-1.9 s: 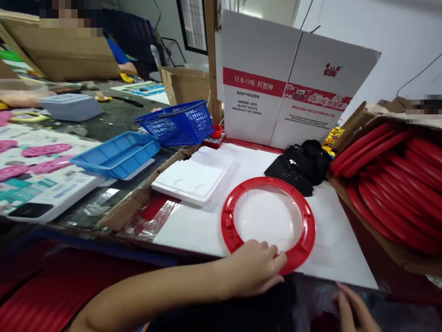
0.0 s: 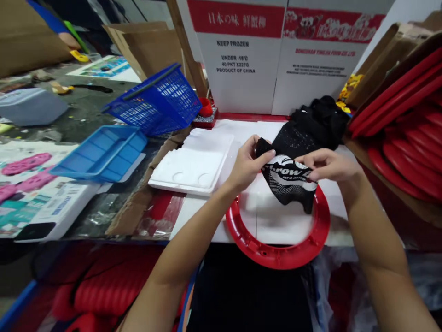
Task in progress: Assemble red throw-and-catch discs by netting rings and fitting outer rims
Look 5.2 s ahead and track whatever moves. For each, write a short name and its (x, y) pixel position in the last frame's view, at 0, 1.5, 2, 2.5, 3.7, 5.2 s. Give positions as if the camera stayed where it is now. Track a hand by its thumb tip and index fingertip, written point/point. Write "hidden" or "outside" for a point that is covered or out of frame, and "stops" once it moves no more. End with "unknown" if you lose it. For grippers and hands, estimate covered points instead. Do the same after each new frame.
red plastic ring: (278, 217) (282, 216) (266, 210) hidden (280, 213) (278, 214)
black Throw Ball mesh net: (289, 179) (286, 218) (274, 211) (274, 210) (275, 213) (275, 208)
left hand: (279, 154)/(269, 154) (279, 209)/(288, 199) (264, 201)/(277, 197) (275, 194)/(272, 191) (277, 197)/(276, 190) (276, 166)/(276, 168)
right hand: (310, 181)/(319, 176) (315, 210)/(312, 195) (295, 184)/(293, 176) unknown

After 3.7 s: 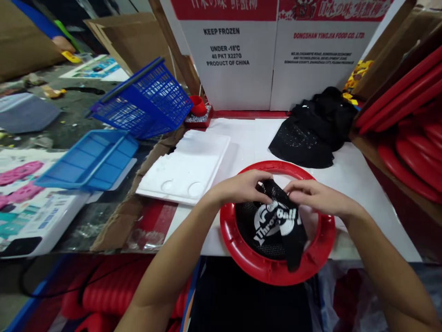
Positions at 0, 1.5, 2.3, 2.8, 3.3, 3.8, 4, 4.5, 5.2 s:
red plastic ring: (278, 222) (276, 221) (277, 221) (276, 220) (274, 219) (274, 205) (274, 207) (272, 202) (271, 202)
black Throw Ball mesh net: (272, 222) (274, 213) (274, 209) (273, 208) (274, 202) (275, 193) (274, 197) (270, 200) (270, 201)
left hand: (275, 204)/(273, 195) (274, 167)/(274, 170) (272, 165)/(276, 167) (271, 165)/(275, 169) (273, 210)/(276, 205) (284, 225)/(282, 222) (280, 229)/(282, 229) (273, 245)/(280, 251) (263, 243)/(282, 252)
right hand: (288, 189)/(283, 196) (279, 168)/(280, 176) (279, 165)/(279, 169) (278, 164)/(279, 169) (292, 210)/(287, 209) (287, 221)/(282, 221) (288, 226)/(281, 225) (294, 248)/(286, 254) (296, 255)/(291, 264)

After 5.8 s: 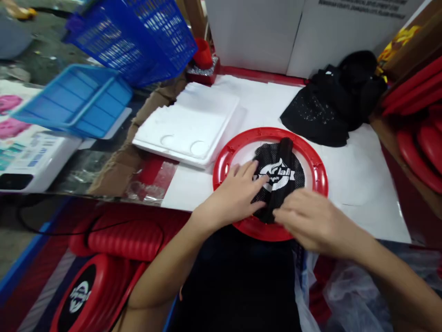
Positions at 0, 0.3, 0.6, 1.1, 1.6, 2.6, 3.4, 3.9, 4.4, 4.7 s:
red plastic ring: (270, 184) (278, 199) (278, 230) (271, 223) (274, 222) (270, 216) (271, 216) (274, 209) (284, 217) (281, 215)
black Throw Ball mesh net: (276, 178) (277, 205) (270, 233) (266, 225) (270, 225) (267, 206) (269, 204) (269, 199) (285, 213) (280, 209)
left hand: (262, 201)/(268, 179) (256, 214)/(269, 210) (269, 199)/(268, 192) (252, 169)/(250, 179) (263, 190)/(263, 196) (254, 156)/(254, 158) (253, 153)/(254, 159) (243, 167)/(240, 164) (278, 212)/(276, 213) (287, 165)/(287, 164)
right hand: (282, 215)/(274, 216) (275, 178)/(267, 171) (287, 206)/(272, 197) (259, 192)/(258, 198) (272, 195)/(266, 198) (258, 154)/(260, 161) (258, 152)/(261, 159) (293, 164)/(297, 168) (301, 175)/(297, 175) (293, 165)/(291, 166)

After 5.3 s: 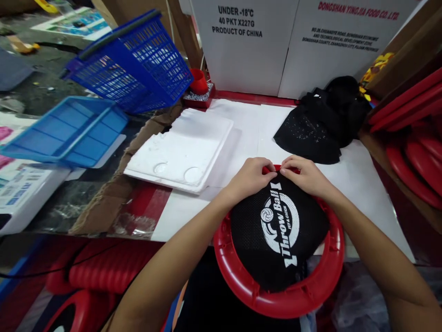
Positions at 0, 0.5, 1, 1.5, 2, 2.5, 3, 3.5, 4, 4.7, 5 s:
red plastic ring: (279, 239) (278, 240) (277, 240) (277, 239) (281, 238) (283, 240) (282, 237) (282, 235) (282, 237) (281, 234) (298, 226)
black Throw Ball mesh net: (278, 229) (278, 230) (277, 229) (278, 227) (282, 229) (283, 228) (282, 225) (282, 224) (283, 224) (281, 220) (294, 217)
left hand: (276, 174)/(277, 176) (273, 173)/(273, 177) (272, 174)/(273, 177) (272, 180)/(271, 177) (273, 187)/(273, 180) (268, 182)/(268, 182) (264, 172)/(266, 176) (267, 173)/(263, 176) (275, 172)/(273, 174) (274, 177)/(269, 172) (272, 183)/(259, 184)
right hand: (281, 171)/(281, 177) (281, 170)/(282, 176) (280, 171)/(281, 176) (284, 171)/(285, 176) (288, 192)/(276, 183) (298, 181)/(300, 181) (296, 176)/(296, 180) (297, 174)/(295, 178) (288, 173)/(287, 177) (298, 169)/(295, 169) (301, 184)/(297, 180)

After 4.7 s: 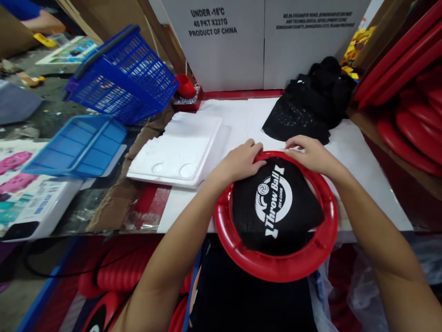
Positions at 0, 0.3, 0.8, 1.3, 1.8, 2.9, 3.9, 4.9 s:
red plastic ring: (276, 216) (290, 206) (286, 214) (283, 214) (286, 214) (287, 219) (282, 196) (278, 214)
black Throw Ball mesh net: (275, 204) (286, 199) (281, 204) (280, 204) (280, 203) (281, 207) (279, 188) (275, 208)
left hand: (264, 164)/(260, 161) (261, 169)/(250, 172) (265, 162)/(265, 165) (266, 157)/(265, 163) (264, 158)/(267, 157) (276, 159)/(276, 159) (253, 163)/(247, 171) (261, 165)/(256, 164)
right hand: (285, 153)/(283, 154) (290, 167)/(287, 165) (301, 164)/(305, 165) (303, 158)/(305, 164) (303, 157)/(301, 162) (294, 158)/(294, 163) (298, 163)/(296, 161) (303, 170)/(307, 169)

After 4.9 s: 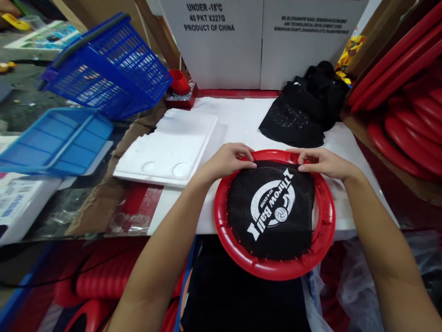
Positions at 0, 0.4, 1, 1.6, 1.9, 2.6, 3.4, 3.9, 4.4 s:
red plastic ring: (274, 214) (272, 213) (270, 212) (268, 214) (268, 218) (269, 215) (271, 218) (270, 206) (269, 210)
black Throw Ball mesh net: (271, 208) (269, 207) (268, 204) (266, 208) (265, 210) (265, 206) (267, 208) (269, 198) (270, 206)
left hand: (258, 165)/(253, 164) (257, 156)/(256, 159) (255, 156)/(251, 160) (261, 173)/(263, 167) (262, 163)/(260, 164) (261, 156)/(262, 153) (268, 155)/(270, 158) (248, 163)/(240, 169) (262, 168)/(263, 166)
right hand: (299, 170)/(303, 170) (302, 169)/(306, 169) (298, 165)/(299, 168) (286, 175)/(286, 173) (290, 163)/(292, 166) (288, 162)/(290, 166) (279, 156)/(282, 162) (291, 163)/(290, 161) (287, 173)/(286, 171)

